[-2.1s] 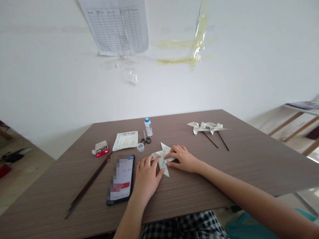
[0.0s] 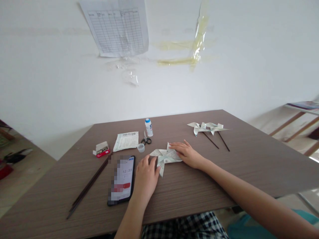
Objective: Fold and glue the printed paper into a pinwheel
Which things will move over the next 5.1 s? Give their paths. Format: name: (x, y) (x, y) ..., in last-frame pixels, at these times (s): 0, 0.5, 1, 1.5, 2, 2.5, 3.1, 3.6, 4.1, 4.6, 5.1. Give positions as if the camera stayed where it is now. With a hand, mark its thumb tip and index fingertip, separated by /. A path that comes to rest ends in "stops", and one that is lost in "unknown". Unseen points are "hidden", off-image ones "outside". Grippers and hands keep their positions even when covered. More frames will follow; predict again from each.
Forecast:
glue bottle with blue top: (149, 127) (149, 127) (149, 127) (149, 127) (149, 127) (149, 127) (155, 126) (164, 135) (166, 141) (168, 140) (169, 141)
right hand: (178, 153)/(166, 149) (176, 157)/(169, 155) (174, 161)/(168, 161) (173, 145)/(168, 145) (156, 131)/(154, 125) (148, 132)/(147, 123) (153, 131)/(155, 126) (163, 143)/(163, 133) (166, 148)/(165, 137) (168, 142)/(167, 138) (172, 150)/(166, 138)

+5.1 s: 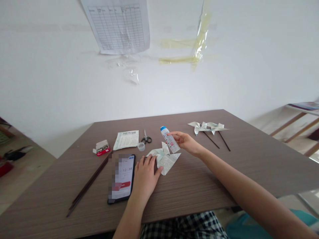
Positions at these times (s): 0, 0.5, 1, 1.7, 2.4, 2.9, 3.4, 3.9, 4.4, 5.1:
glue bottle with blue top: (170, 139) (172, 136) (172, 139) (169, 142) (166, 146) (177, 133) (174, 134) (174, 133) (176, 133) (171, 131)
right hand: (172, 149)/(166, 137) (170, 136)/(168, 136) (168, 135)/(172, 143) (163, 144)/(171, 146) (160, 151)/(167, 151) (174, 131)/(174, 138) (170, 140)/(167, 130) (174, 142)/(168, 131) (174, 137)/(179, 127) (171, 136)/(171, 127)

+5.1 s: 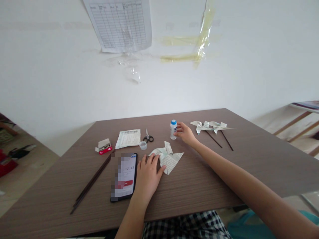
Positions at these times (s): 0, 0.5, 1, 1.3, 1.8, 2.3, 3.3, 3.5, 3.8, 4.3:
glue bottle with blue top: (173, 129) (163, 127) (155, 126) (152, 126) stops
right hand: (173, 135)/(173, 125) (163, 131)/(162, 124) (155, 131)/(155, 124) (152, 131)/(151, 125) (155, 132)/(152, 125) (166, 145)/(161, 141) (168, 169)/(168, 163) (168, 168)/(168, 162) (169, 163)/(169, 162) (168, 159)/(170, 161)

